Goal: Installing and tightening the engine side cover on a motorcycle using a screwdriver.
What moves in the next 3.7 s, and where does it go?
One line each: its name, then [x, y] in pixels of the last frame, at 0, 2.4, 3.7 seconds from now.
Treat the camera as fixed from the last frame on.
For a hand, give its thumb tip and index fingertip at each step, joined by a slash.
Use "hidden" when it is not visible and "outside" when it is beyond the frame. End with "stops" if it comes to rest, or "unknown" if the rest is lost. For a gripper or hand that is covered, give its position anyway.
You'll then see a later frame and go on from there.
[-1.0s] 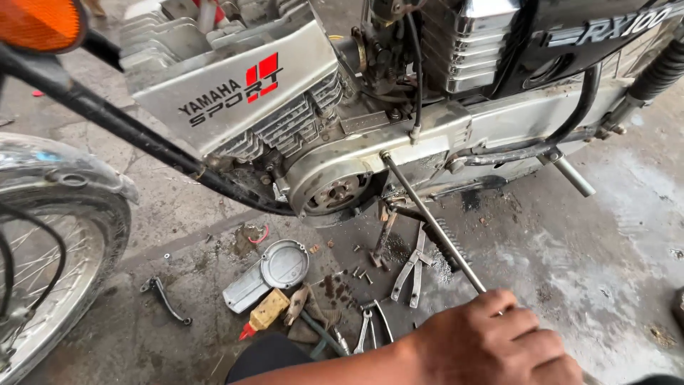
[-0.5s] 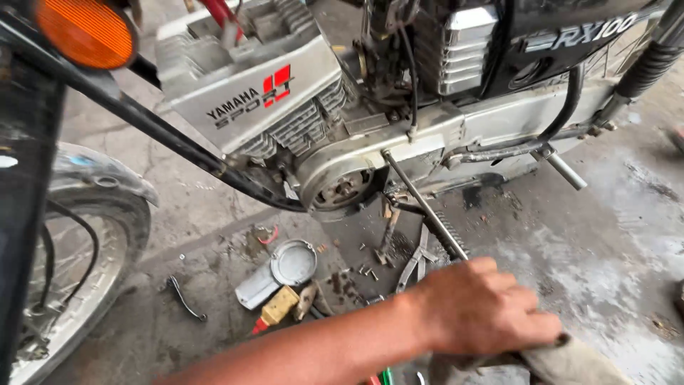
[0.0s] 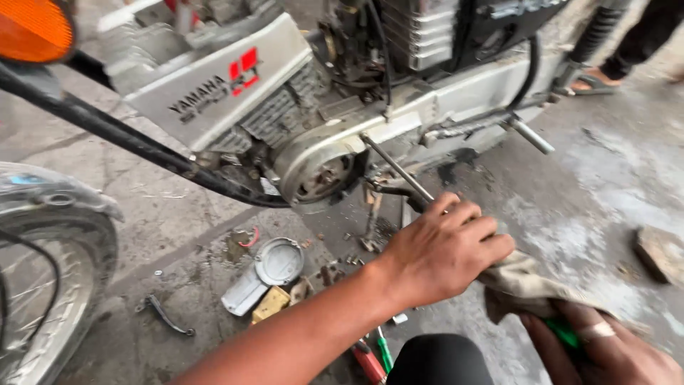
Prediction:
long green-handled screwdriver: [462, 230] [543, 208] [463, 233]
dirty grey rag: [529, 289] [632, 332] [503, 302]
left hand: [486, 244]/[505, 240] [623, 265]/[622, 277] [455, 204]/[416, 175]
right hand: [536, 319]/[558, 292] outside [517, 326]/[527, 297]

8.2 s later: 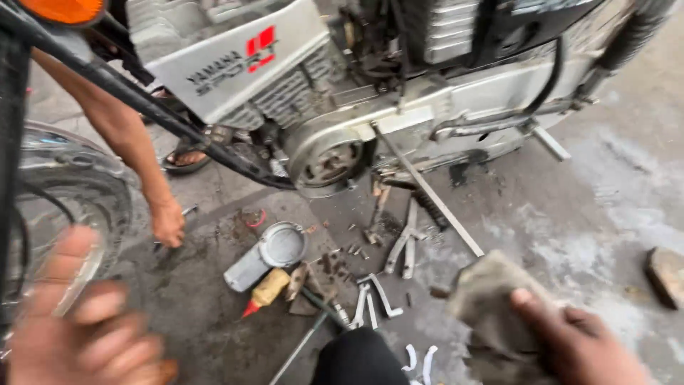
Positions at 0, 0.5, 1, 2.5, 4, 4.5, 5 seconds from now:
long green-handled screwdriver: [468, 241] [469, 269] [465, 268] [475, 253] hidden [411, 297] [406, 294]
dirty grey rag: [500, 305] [495, 315] [490, 316] [501, 290] hidden [446, 347] hidden
left hand: outside/[70, 217] [437, 204]/[435, 195] [430, 199]/[430, 198] [448, 193]/[454, 198] [334, 216]/[328, 206] [337, 199]/[339, 190] [343, 199]/[342, 197]
right hand: [529, 301]/[535, 331] [502, 333]/[507, 317] [498, 339]/[513, 310] [508, 315]/[523, 301] unknown

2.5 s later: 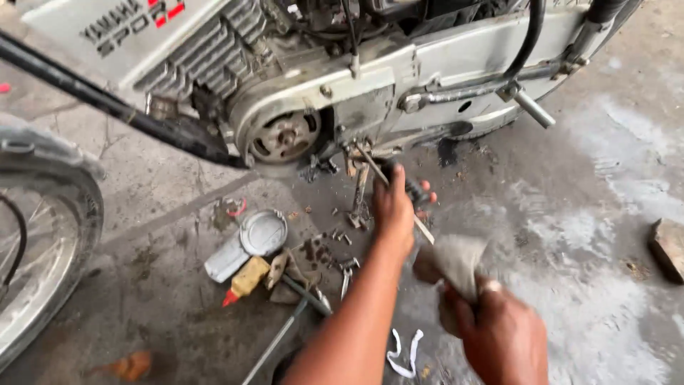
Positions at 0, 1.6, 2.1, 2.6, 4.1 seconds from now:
long green-handled screwdriver: [424, 232] hidden [359, 283] [354, 280] [346, 282]
dirty grey rag: [451, 269] hidden [400, 335] hidden [371, 337]
left hand: [395, 170]/[406, 177] [270, 199]/[269, 190] [280, 183]/[284, 175] [286, 183]/[285, 181] [286, 191]/[287, 190]

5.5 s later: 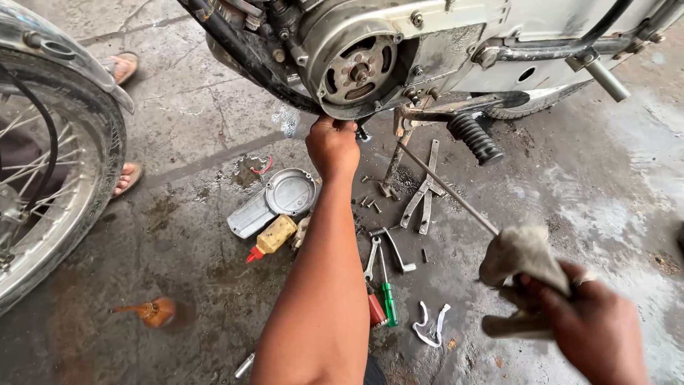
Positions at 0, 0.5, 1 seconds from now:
long green-handled screwdriver: [485, 221] [521, 240] [546, 254]
dirty grey rag: [520, 273] [563, 296] [595, 314]
left hand: [352, 121]/[347, 114] [351, 138]/[350, 144] [384, 227]/[373, 225]

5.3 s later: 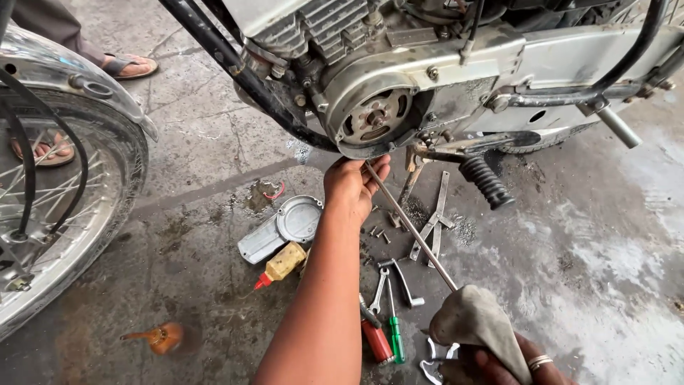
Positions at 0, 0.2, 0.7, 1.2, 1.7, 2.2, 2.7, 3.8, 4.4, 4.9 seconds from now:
long green-handled screwdriver: [444, 274] [447, 274] [438, 265] [412, 274] [423, 283] [421, 286] [425, 283] [422, 279] [421, 270] [422, 273]
dirty grey rag: [473, 326] [474, 325] [463, 323] [461, 334] [441, 361] [448, 357] hidden [411, 361] [418, 373] [428, 344]
right hand: [485, 350]/[499, 329] [480, 346]/[495, 325] [473, 341]/[487, 322] [439, 366]/[471, 333] [464, 334]/[435, 338] [460, 346]/[451, 329] unknown

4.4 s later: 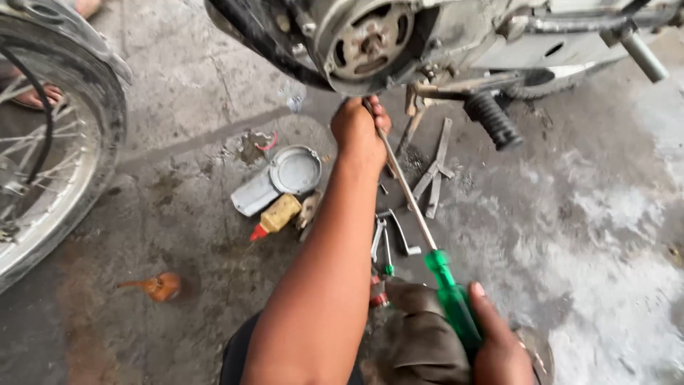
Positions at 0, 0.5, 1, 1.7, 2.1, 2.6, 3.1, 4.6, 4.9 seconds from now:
dirty grey rag: [422, 337] [435, 309] [433, 341] [426, 347] [417, 350] [404, 349] [418, 364] hidden [432, 296]
right hand: [480, 290]/[456, 297] [447, 309]/[469, 291] [459, 303]/[459, 296] [476, 294]/[444, 305] [476, 300]/[454, 305] [464, 295]/[435, 306] [459, 322]/[471, 301] unknown

